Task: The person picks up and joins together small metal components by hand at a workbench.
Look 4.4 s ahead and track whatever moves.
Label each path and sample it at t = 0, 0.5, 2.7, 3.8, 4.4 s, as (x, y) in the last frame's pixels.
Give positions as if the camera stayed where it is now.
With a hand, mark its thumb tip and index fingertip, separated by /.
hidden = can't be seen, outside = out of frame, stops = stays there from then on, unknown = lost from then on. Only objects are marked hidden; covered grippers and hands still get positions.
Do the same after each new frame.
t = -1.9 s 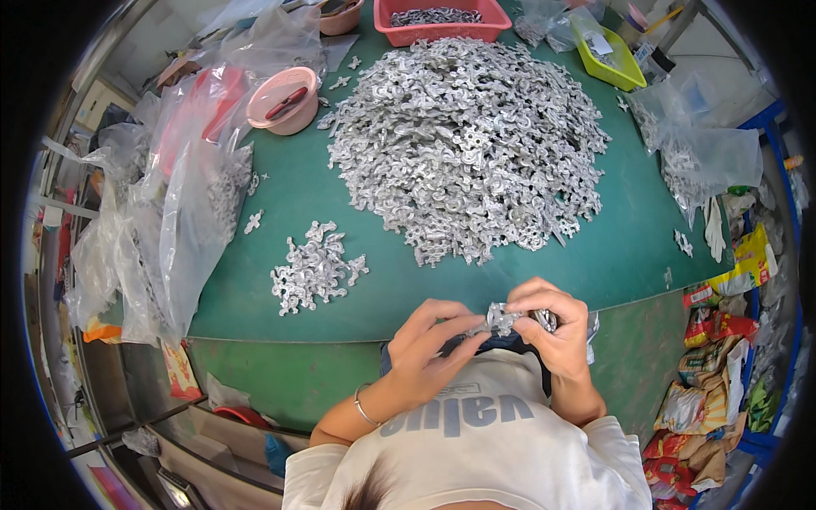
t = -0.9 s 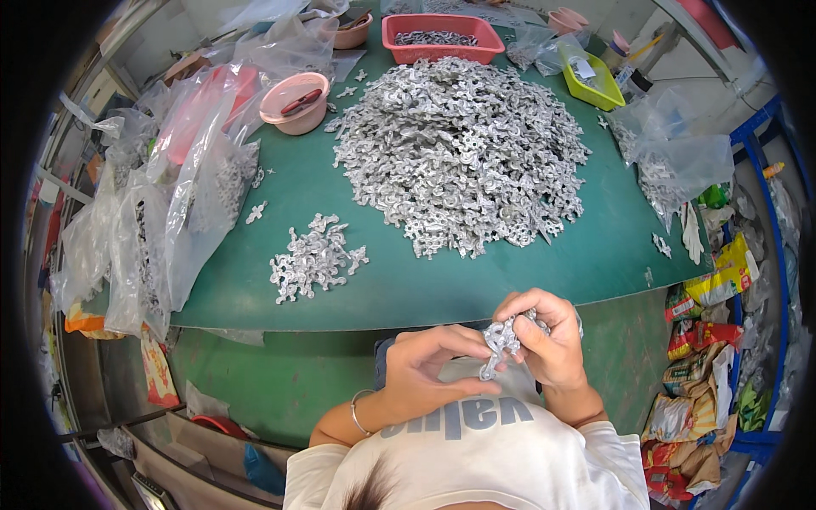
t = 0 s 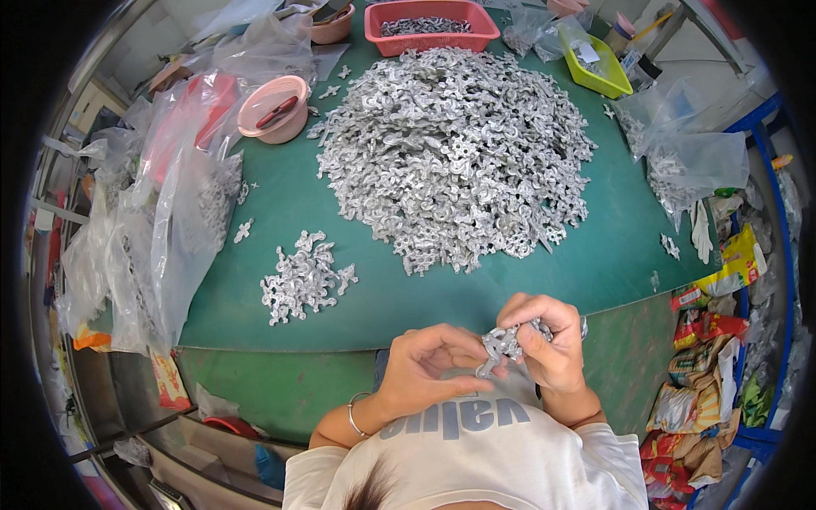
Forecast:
silver cast metal bracket: (498, 348) (512, 315) (516, 323) (444, 268) (433, 272)
handful of small dark metal clips: (539, 329) (551, 300) (554, 303) (502, 285) (478, 285)
left hand: (483, 387)/(483, 356) (490, 347)/(488, 310) (492, 339)/(498, 302) (433, 283)/(420, 260) (424, 284)/(423, 268)
right hand: (521, 332)/(501, 323) (531, 302)/(521, 300) (534, 292)/(531, 307) (479, 284)/(474, 265) (465, 282)/(467, 264)

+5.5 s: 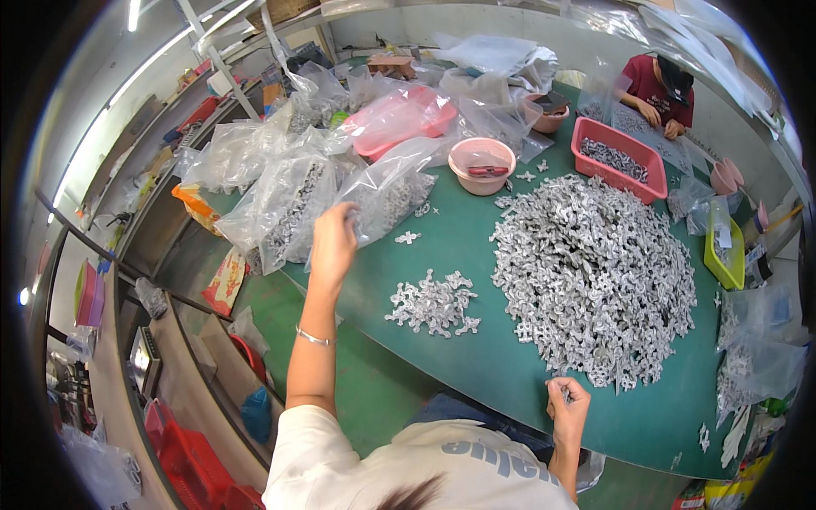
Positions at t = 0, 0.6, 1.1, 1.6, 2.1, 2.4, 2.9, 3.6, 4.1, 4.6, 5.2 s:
silver cast metal bracket: hidden hidden hidden (596, 402) (608, 415) (611, 418) (607, 404) (595, 394) (598, 398) (599, 408) (598, 408)
handful of small dark metal clips: (566, 394) (587, 402) (599, 406) (612, 411) (632, 428) (637, 427) (635, 412) hidden hidden hidden hidden
left hand: (354, 220)/(355, 207) (366, 186)/(362, 177) (515, 363)/(526, 350) (591, 395)/(612, 378) (594, 415)/(596, 406) (593, 418)/(594, 419) (592, 396)/(593, 410) (579, 378)/(585, 403) (582, 384)/(586, 410) (586, 403)/(587, 424) (587, 400)/(590, 424)
right hand: (552, 383)/(549, 387) (568, 391)/(574, 386) (582, 362)/(589, 355) (603, 402)/(594, 405) (616, 420)/(618, 412) (624, 415)/(619, 413) (624, 398)/(617, 404) (614, 379)/(604, 399) (619, 381)/(606, 400) (623, 384)/(605, 404) (621, 384)/(602, 407)

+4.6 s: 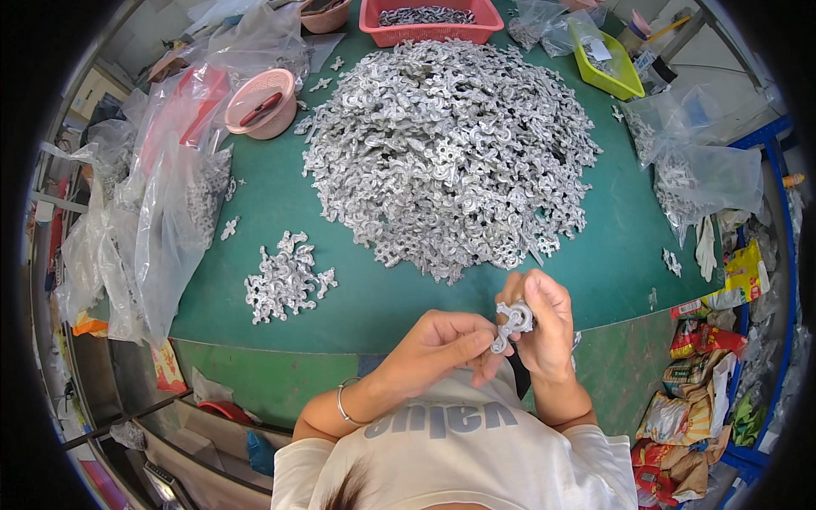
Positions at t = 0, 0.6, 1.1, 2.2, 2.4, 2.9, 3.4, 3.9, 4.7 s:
silver cast metal bracket: (513, 324) (509, 326) (425, 299) hidden hidden hidden hidden hidden hidden
silver cast metal bracket: hidden hidden hidden (501, 331) (501, 333) (503, 331) (504, 332) (386, 288) hidden
handful of small dark metal clips: hidden hidden (529, 288) hidden hidden hidden hidden (519, 283) (505, 312)
left hand: (486, 331)/(506, 351) (485, 330)/(508, 352) (420, 322)/(427, 325) (469, 348)/(485, 347) (468, 348)/(485, 352) (473, 349)/(487, 360) (475, 348)/(486, 364) (380, 312)/(386, 313) (412, 301)/(409, 270)
right hand: (532, 277)/(520, 310) (529, 277)/(518, 317) (503, 275)/(496, 278) (531, 306)/(509, 307) (532, 301)/(509, 310) (528, 294)/(506, 308) (527, 295)/(505, 309) (491, 273)/(494, 259) (496, 276)/(489, 291)

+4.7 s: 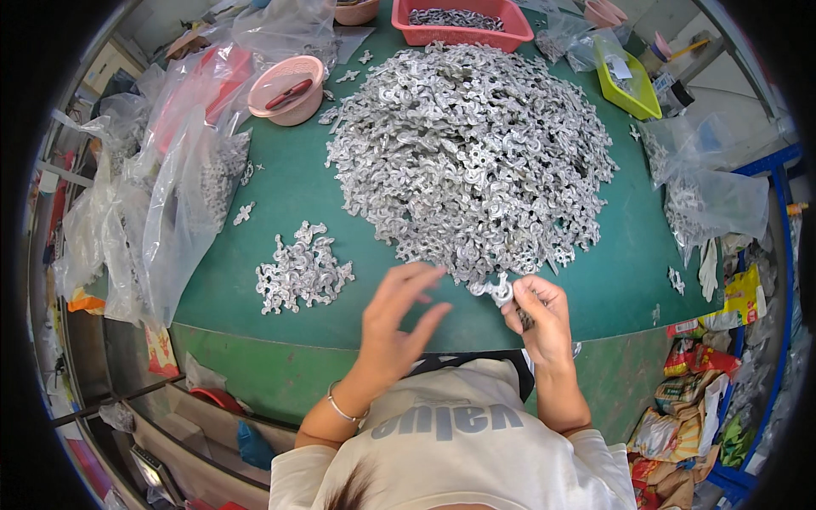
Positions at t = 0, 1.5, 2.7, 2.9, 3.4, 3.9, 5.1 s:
silver cast metal bracket: (495, 291) (325, 275) hidden hidden hidden hidden hidden
silver cast metal bracket: hidden hidden (490, 303) (492, 307) (356, 273) hidden hidden
silver cast metal bracket: hidden hidden hidden hidden hidden (487, 282) (508, 318)
handful of small dark metal clips: (525, 317) (513, 281) (538, 314) (540, 319) (529, 296) hidden (552, 319)
left hand: (437, 301)/(438, 270) (329, 285)/(328, 270) (468, 301)/(475, 302) (468, 299)/(478, 307) (349, 275)/(350, 277) (392, 288)/(392, 274) (487, 330)/(491, 316)
right hand: (520, 282)/(511, 296) (497, 274)/(505, 262) (513, 303)/(513, 307) (515, 309)/(516, 317) (508, 292)/(513, 274) (495, 290)/(500, 285) (527, 308)/(519, 311)

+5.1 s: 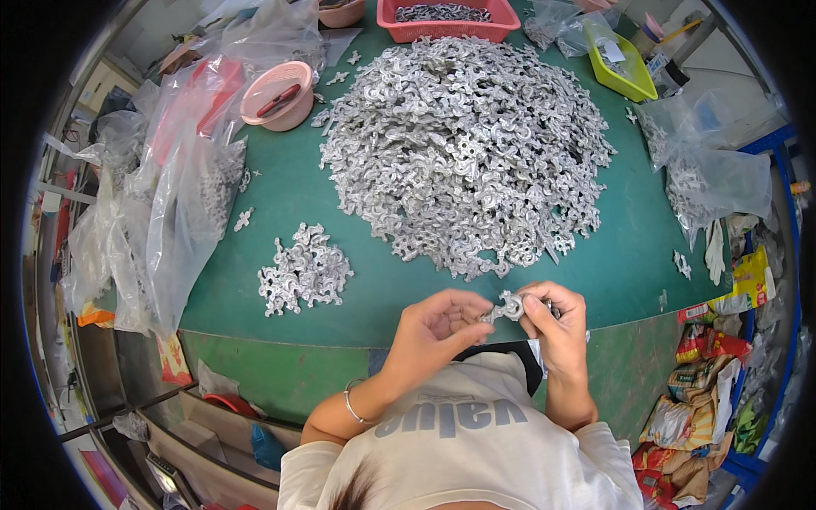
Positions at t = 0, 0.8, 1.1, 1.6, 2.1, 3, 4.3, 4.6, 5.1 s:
silver cast metal bracket: (505, 309) (508, 318) (505, 309) (533, 307) (545, 288) (528, 322) (538, 338) stops
handful of small dark metal clips: (551, 309) hidden hidden hidden (555, 303) (561, 302) (572, 312) (575, 317) (576, 318)
left hand: (484, 322)/(488, 307) (477, 333)/(484, 320) (471, 322)/(481, 326) (498, 332)/(503, 328) (492, 277)/(496, 265) (521, 345)/(519, 316) (524, 382)/(524, 340) (522, 389)/(525, 343) (520, 380)/(527, 343)
right hand: (524, 298)/(517, 302) (534, 296)/(525, 311) (527, 292)/(522, 308) (546, 275)/(533, 277) (565, 274)/(558, 266) (550, 301)/(536, 301) (562, 315)/(544, 313) (562, 320)/(544, 320) (566, 323)/(546, 320)

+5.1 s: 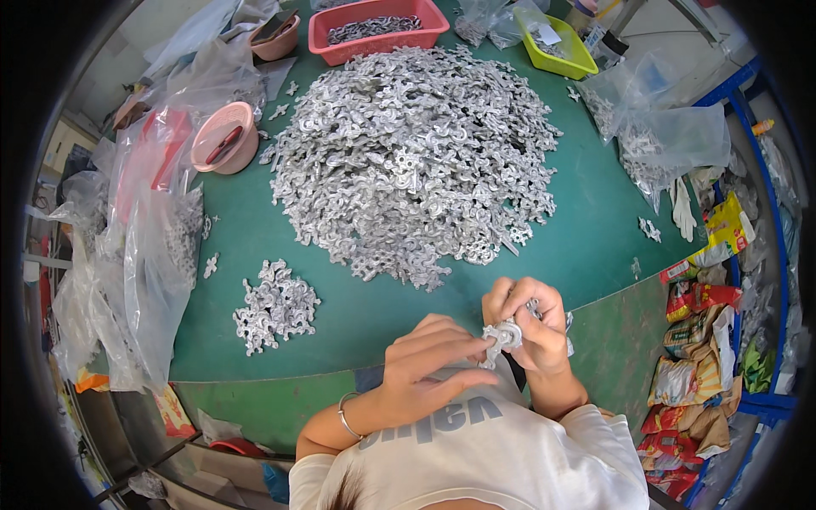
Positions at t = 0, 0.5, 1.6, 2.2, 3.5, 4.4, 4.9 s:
silver cast metal bracket: (501, 339) (280, 319) hidden hidden hidden hidden hidden
silver cast metal bracket: hidden hidden (464, 263) (456, 301) hidden hidden hidden
silver cast metal bracket: hidden hidden hidden hidden (454, 303) (439, 317) (286, 310)
handful of small dark metal clips: (533, 309) (508, 260) (499, 277) (506, 302) (491, 302) (495, 302) (446, 280)
left hand: (490, 378)/(488, 342) (287, 314)/(279, 307) (415, 299)/(410, 268) (436, 313)/(438, 291) (431, 310)/(435, 291) (412, 329)/(408, 313) (303, 320)/(293, 306)
right hand: (523, 315)/(503, 316) (492, 262)/(501, 243) (481, 270)/(482, 264) (483, 305)/(480, 294) (473, 299)/(468, 299) (472, 306)/(467, 297) (436, 279)/(442, 272)

